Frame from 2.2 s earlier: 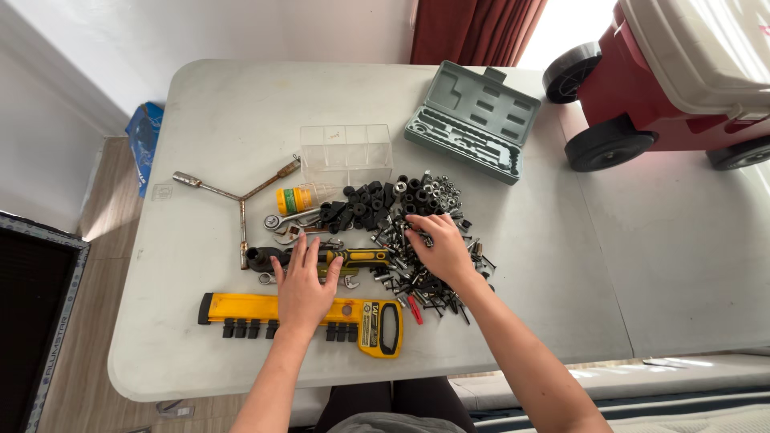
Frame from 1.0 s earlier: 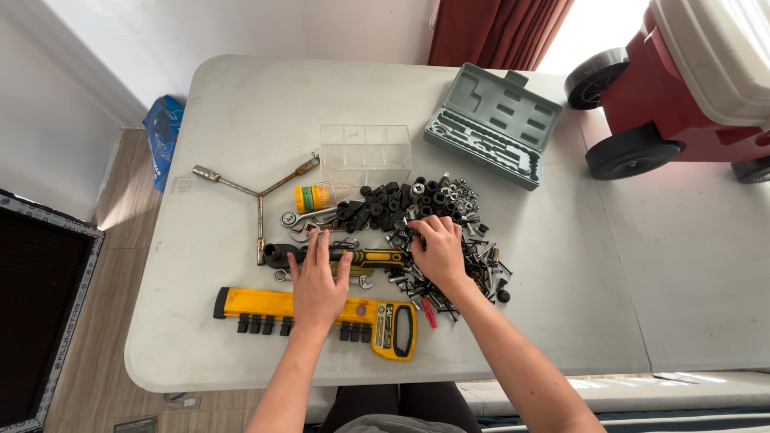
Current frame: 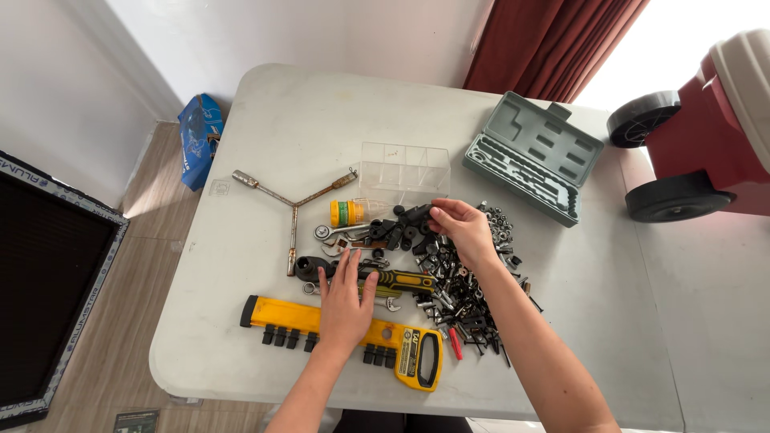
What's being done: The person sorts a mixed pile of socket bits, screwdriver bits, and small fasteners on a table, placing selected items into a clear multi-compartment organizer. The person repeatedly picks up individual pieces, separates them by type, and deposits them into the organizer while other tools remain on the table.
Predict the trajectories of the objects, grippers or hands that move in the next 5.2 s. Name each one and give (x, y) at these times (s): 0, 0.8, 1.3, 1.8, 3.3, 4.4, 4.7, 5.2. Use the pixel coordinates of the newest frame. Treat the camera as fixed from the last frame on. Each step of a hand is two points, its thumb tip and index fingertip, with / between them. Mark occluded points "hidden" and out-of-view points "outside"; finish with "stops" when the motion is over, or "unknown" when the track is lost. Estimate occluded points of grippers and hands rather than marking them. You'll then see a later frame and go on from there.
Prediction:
clear plastic compartment organizer: (404, 172) (404, 172) (404, 172) (406, 172) (409, 289) (410, 301) stops
black socket: (431, 216) (366, 175) (370, 182) (374, 188) hidden hidden hidden (370, 302)
black socket: hidden hidden hidden (393, 226) (458, 247) (453, 270) (453, 271) (442, 273)
left hand: (374, 276)/(356, 252) (365, 185)/(362, 162) (370, 195)/(369, 185) (372, 200)/(366, 192) (349, 300)/(353, 290) (378, 304)/(372, 299) (398, 313)/(370, 301) (385, 314)/(369, 298)
right hand: (435, 210)/(433, 202) (368, 177)/(365, 166) (379, 187)/(371, 178) (392, 237)/(386, 217) (452, 253)/(454, 238) (442, 273)/(446, 264) (443, 274)/(447, 265) (435, 278)/(440, 266)

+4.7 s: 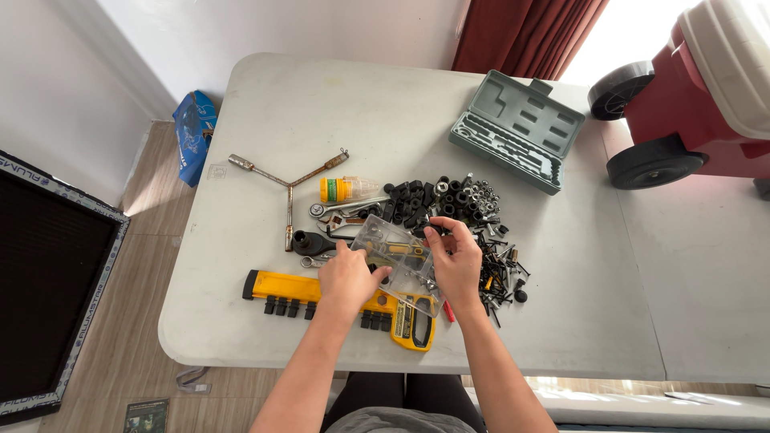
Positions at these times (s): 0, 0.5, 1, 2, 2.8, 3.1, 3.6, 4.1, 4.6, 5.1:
clear plastic compartment organizer: (401, 262) (399, 262) (401, 257) (393, 266) (399, 189) (406, 136) (405, 134) (408, 142) stops
black socket: hidden (363, 263) (353, 259) hidden hidden hidden hidden hidden (375, 156) (375, 156)
black socket: (437, 227) (427, 230) (374, 265) (348, 277) hidden hidden (377, 155) (380, 154) (386, 156) (386, 156)
left hand: (390, 272)/(364, 265) (377, 273)/(362, 260) (357, 269)/(352, 258) (338, 299)/(346, 276) (361, 228)/(359, 209) (371, 177)/(369, 160) (379, 169)/(374, 159) (377, 177)/(377, 157) (370, 175)/(359, 156) (360, 201)/(356, 188)
right hand: (428, 230)/(431, 222) (421, 235)/(425, 224) (372, 278)/(376, 258) (370, 297)/(357, 265) (385, 239)/(369, 205) (387, 179)/(377, 155) (395, 165)/(382, 154) (395, 164)/(381, 156) (414, 186)/(410, 179) (421, 218)/(416, 206)

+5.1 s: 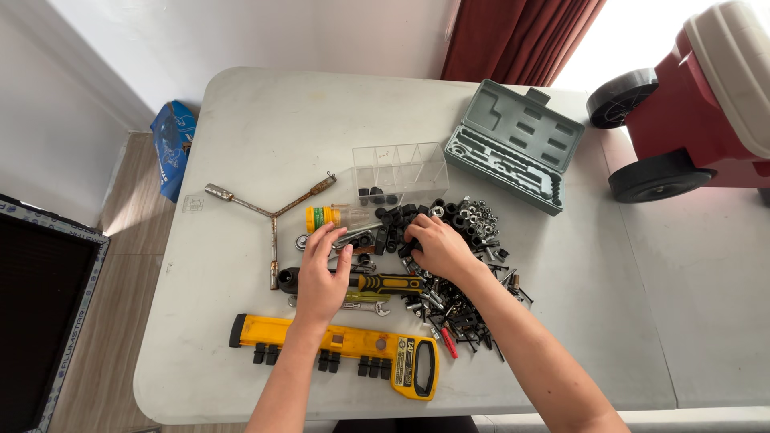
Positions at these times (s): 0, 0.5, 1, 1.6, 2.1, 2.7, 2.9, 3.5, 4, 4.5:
black socket: (408, 249) (408, 251) (412, 257) (386, 177) (370, 184) (376, 189) (376, 189) (376, 189) hidden hidden
black socket: hidden hidden hidden (381, 242) (381, 242) (381, 242) (379, 249) (387, 212) (378, 183) hidden
left hand: (349, 247)/(344, 231) (346, 247)/(343, 232) (337, 249)/(340, 231) (334, 249)/(336, 231) (332, 246)/(333, 228) (318, 242)/(320, 224) stops
right hand: (417, 254)/(411, 241) (422, 253)/(414, 244) (422, 265)/(415, 248) (387, 186)/(385, 167) (370, 186)/(375, 176) (387, 227)/(382, 214) (391, 251)/(375, 242) (387, 215)/(387, 200) (373, 188)/(377, 179) (368, 193)/(368, 189)

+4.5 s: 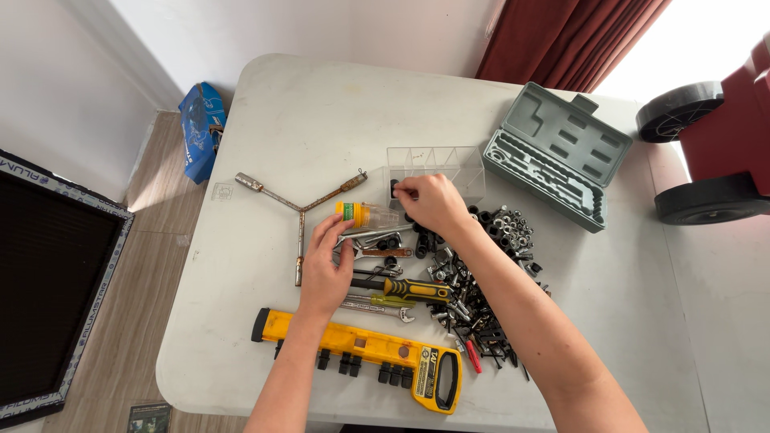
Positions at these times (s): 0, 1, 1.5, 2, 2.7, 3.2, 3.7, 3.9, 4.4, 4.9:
black socket: hidden hidden (420, 248) (428, 182) (422, 192) (423, 191) (423, 191) (423, 191) hidden hidden
black socket: hidden hidden hidden hidden hidden hidden (419, 226) (422, 230) (423, 206) (424, 187)
right hand: (399, 193)/(398, 189) (406, 215)/(403, 199) (429, 254)/(412, 245) (427, 189)/(433, 168) (433, 198)/(428, 190) (444, 224)/(438, 214) (428, 237)/(420, 221) (429, 236)/(420, 223) (430, 211)/(420, 197) (444, 187)/(419, 176)

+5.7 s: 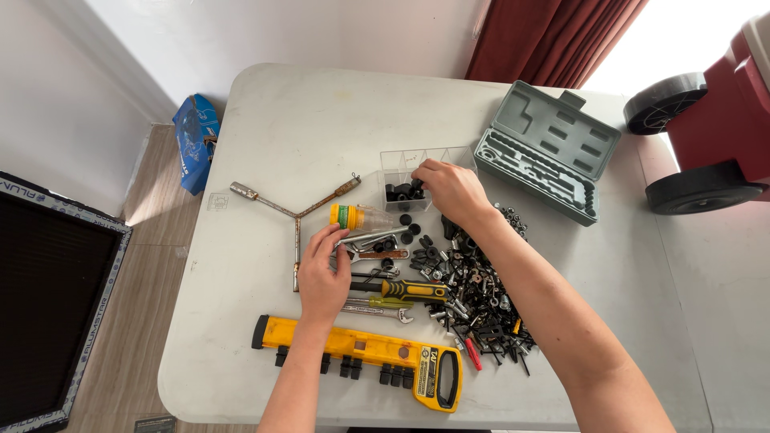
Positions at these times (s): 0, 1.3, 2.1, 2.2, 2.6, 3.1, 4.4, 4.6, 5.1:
black socket: hidden hidden (415, 184) (410, 180) (397, 186) (394, 180) hidden hidden hidden
right hand: (427, 185)/(416, 177) (441, 244)/(437, 217) (414, 188)/(411, 173) (409, 185)/(405, 170) (402, 186)/(399, 177) (390, 177)/(399, 178) (517, 234)/(514, 225) (498, 250)/(496, 243) (438, 262)/(438, 255)

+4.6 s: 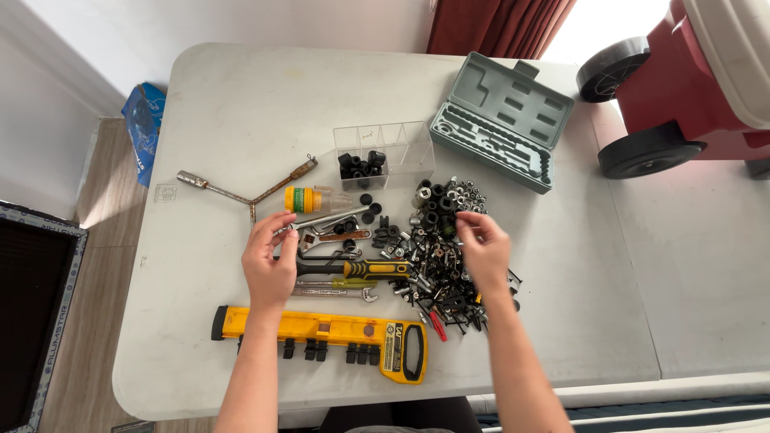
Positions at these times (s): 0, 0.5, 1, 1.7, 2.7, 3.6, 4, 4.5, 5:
bunch of small black bits: (386, 235) (386, 235) (389, 228) (386, 230) (426, 154) (405, 163) stops
left hand: (292, 231)/(294, 218) (288, 228)/(291, 215) (332, 210)/(333, 194) (337, 228)/(341, 214) (348, 229)/(351, 216) (336, 226)/(340, 214) (335, 227)/(339, 216) (336, 231)/(339, 218) (336, 235)/(340, 224)
right hand: (459, 223)/(457, 216) (400, 239)/(400, 232) (385, 239)/(382, 208) (379, 243)/(374, 219) (437, 140)/(421, 142) (422, 156)/(412, 153) (394, 230)/(389, 219) (382, 226)/(373, 213) (377, 225)/(377, 220)

